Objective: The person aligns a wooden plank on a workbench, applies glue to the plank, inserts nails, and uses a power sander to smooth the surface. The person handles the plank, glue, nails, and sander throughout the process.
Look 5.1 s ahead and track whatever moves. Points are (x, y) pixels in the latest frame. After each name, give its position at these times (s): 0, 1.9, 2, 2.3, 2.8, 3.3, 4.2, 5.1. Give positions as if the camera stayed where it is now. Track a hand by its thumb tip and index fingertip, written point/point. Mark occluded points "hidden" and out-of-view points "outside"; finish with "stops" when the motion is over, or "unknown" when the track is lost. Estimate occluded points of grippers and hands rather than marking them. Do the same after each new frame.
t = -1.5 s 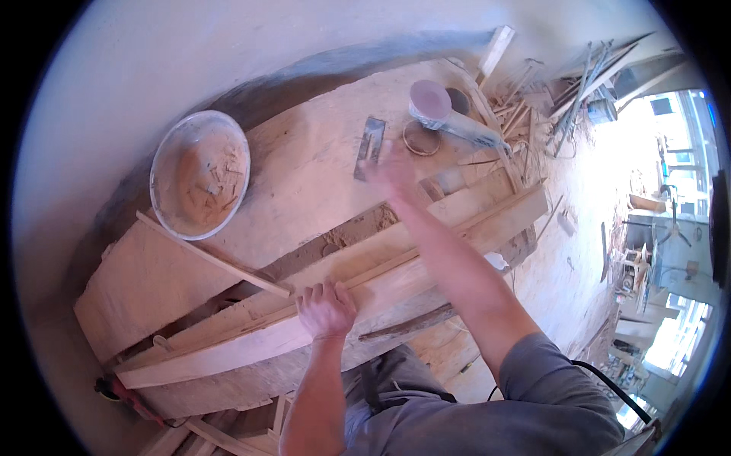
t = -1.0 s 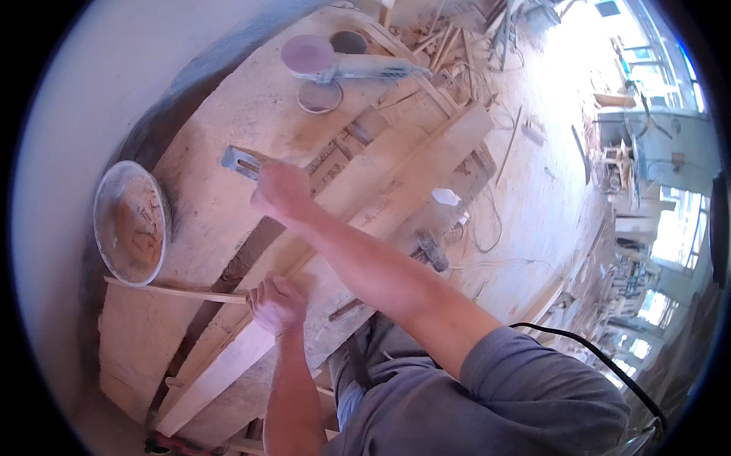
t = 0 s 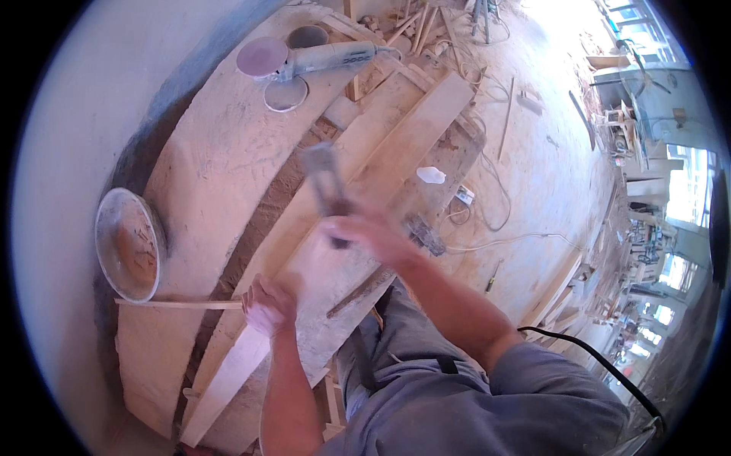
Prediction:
flat slotted metal plane blade: (328, 194) (383, 224) (387, 219) (386, 223) (396, 202) (391, 205) (381, 261) (381, 244)
right hand: (328, 219)/(330, 212) (399, 234)/(392, 216) (402, 231)/(395, 213) (399, 234)/(390, 222) (405, 225)/(395, 212) (404, 215)/(397, 200) (392, 260)/(388, 255) (429, 192)/(432, 182)

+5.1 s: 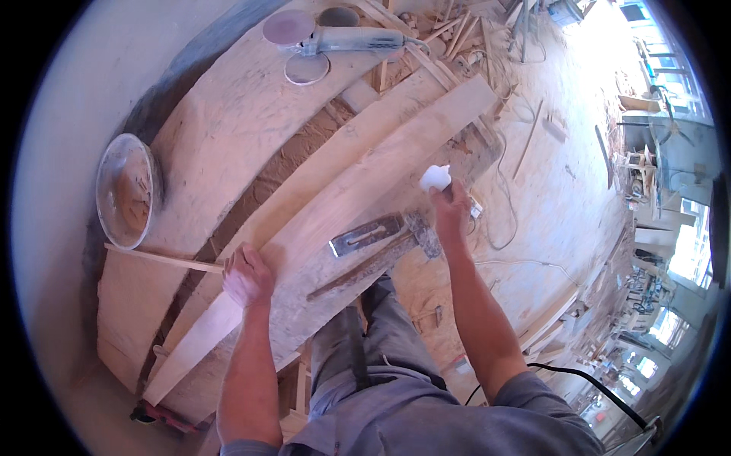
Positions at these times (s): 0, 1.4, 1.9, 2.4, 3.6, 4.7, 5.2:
small white glue bottle: (435, 178) (390, 183) (416, 180) (427, 192) (440, 177) (468, 181) (443, 181)
long grooved wooden plank: (306, 228) (304, 228) (314, 223) (333, 231) (323, 218) (353, 173) (353, 173)
left hand: (248, 247)/(249, 247) (251, 245)/(252, 245) (320, 247)/(302, 204) (329, 272)/(311, 214) (318, 243)/(296, 202) (153, 209)/(153, 206) (148, 191)/(137, 180)
right hand: (432, 190)/(436, 182) (394, 192)/(393, 187) (417, 187)/(411, 175) (427, 197)/(422, 182) (431, 177)/(436, 171) (461, 179)/(466, 173) (433, 184)/(440, 179)

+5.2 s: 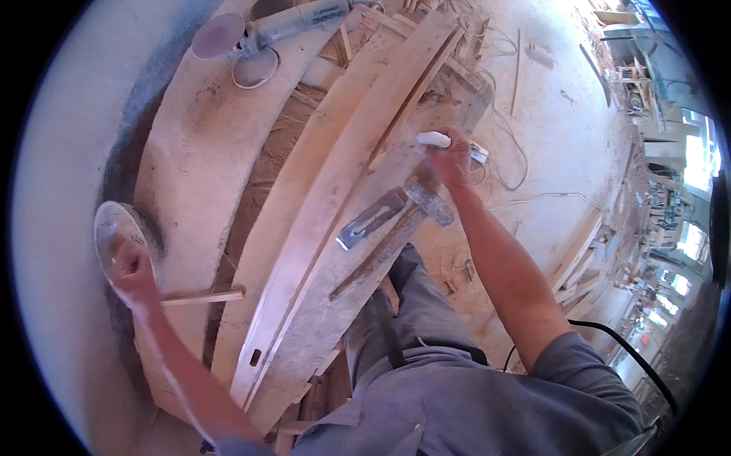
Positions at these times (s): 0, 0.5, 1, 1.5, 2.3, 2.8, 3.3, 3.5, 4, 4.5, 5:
small white glue bottle: (434, 140) (428, 144) (426, 149) (429, 149) (449, 140) (461, 142) (444, 145) (442, 148) (428, 150) stops
left hand: (143, 249)/(130, 243) (356, 169)/(357, 144) (360, 178)/(366, 168) (356, 173)/(346, 154) (142, 277)/(136, 271) (139, 261)/(132, 244) (127, 258)/(110, 247) (204, 232)/(185, 217) (357, 177)/(329, 144) (354, 179)/(334, 152) (350, 179)/(328, 151)
right hand: (425, 145)/(431, 138) (421, 147)/(430, 144) (423, 149)/(429, 146) (425, 150)/(430, 146) (442, 144)/(443, 138) (452, 147)/(452, 139) (433, 149)/(435, 141) (430, 151)/(437, 146) (423, 150)/(430, 148) stops

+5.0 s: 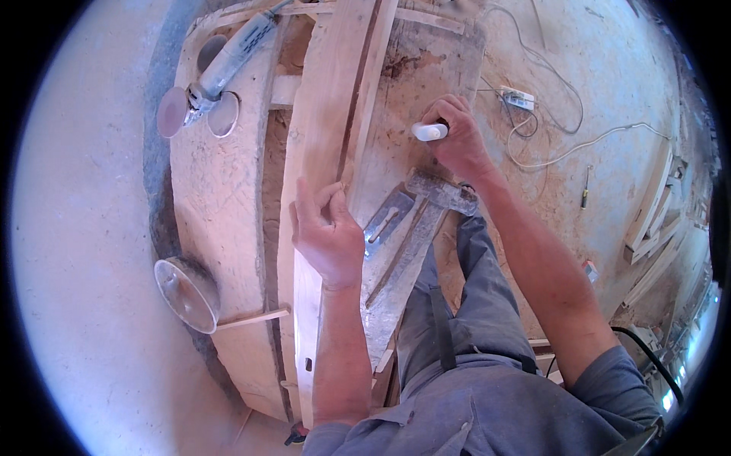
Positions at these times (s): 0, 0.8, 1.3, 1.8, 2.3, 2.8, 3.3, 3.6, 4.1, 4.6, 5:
small white glue bottle: (431, 132) (428, 143) (375, 182) (377, 180) (376, 176) (381, 176) (410, 181) (388, 199) (399, 188) (375, 187) (376, 185)
long grooved wooden plank: (327, 169) (327, 169) (327, 169) (327, 169) (327, 169) (327, 169) (338, 215) stops
left hand: (337, 194)/(302, 176) (341, 196)/(310, 173) (341, 195)/(316, 174) (341, 195)/(302, 176) (336, 199)/(296, 181) (329, 204)/(290, 187) (304, 247)/(285, 236) (307, 246)/(297, 235) stops
right hand: (429, 132)/(429, 126) (415, 158)/(420, 144) (370, 181)/(369, 174) (371, 181)/(371, 176) (368, 178)/(367, 172) (374, 177)/(372, 169) (407, 199)/(411, 183) (388, 215)/(394, 203) (389, 201)/(393, 185) (375, 189)/(371, 181) (379, 186)/(373, 179)

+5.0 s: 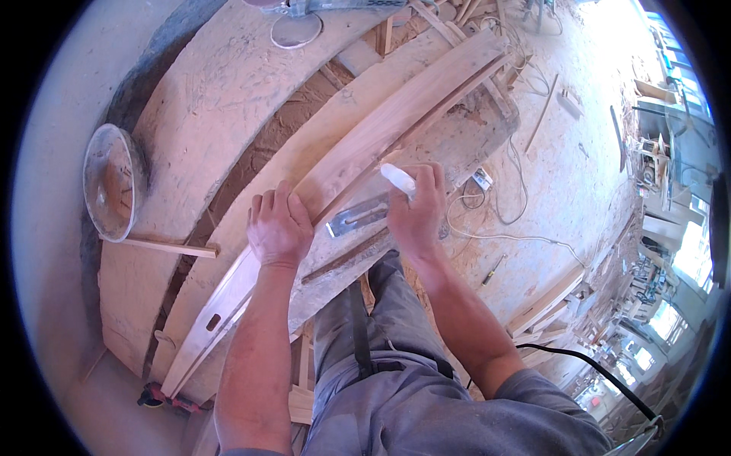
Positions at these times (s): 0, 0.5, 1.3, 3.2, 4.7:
small white glue bottle: (399, 179) (386, 181) (390, 203) (378, 201) (418, 183)
right hand: (398, 181)/(401, 173) (390, 186)/(393, 173) (383, 214)/(389, 203) (376, 206)/(367, 201) (407, 193)/(413, 183)

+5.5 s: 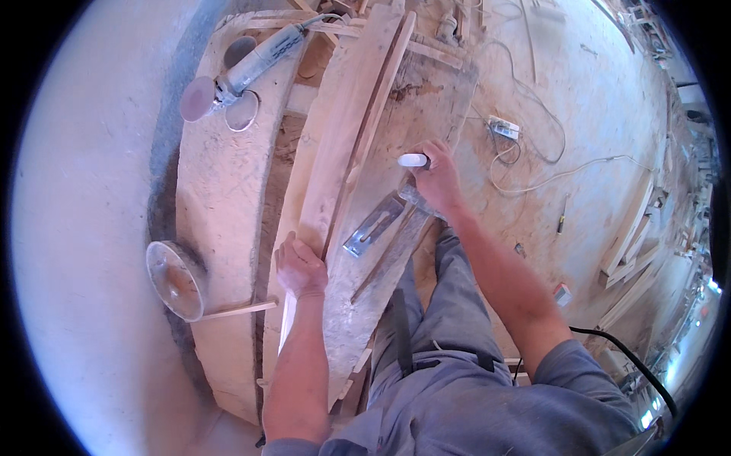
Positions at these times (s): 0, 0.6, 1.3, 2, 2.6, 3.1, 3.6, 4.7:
flat slotted metal plane blade: (375, 223) (375, 223) (375, 223) (375, 223) (383, 218) (409, 139) (388, 120) (371, 130)
small white glue bottle: (413, 161) (419, 160) (418, 155) (404, 174) stops
long grooved wooden plank: (326, 199) (318, 195) (324, 215) (330, 220) (326, 226) (333, 224) (333, 235) (330, 225)
left hand: (297, 240)/(292, 232) (295, 238)/(295, 237) (305, 236)/(300, 229) (306, 238)/(301, 233) (297, 245)/(292, 242) (289, 262)/(278, 270) (286, 269)/(283, 274) (285, 269)/(282, 272)
right hand: (414, 165)/(413, 153) (417, 169)/(420, 156) (425, 161)/(424, 148) (385, 226)/(370, 215) (391, 233)/(387, 230) (406, 144)/(406, 145) (414, 112)/(376, 123) (379, 92)/(362, 121)

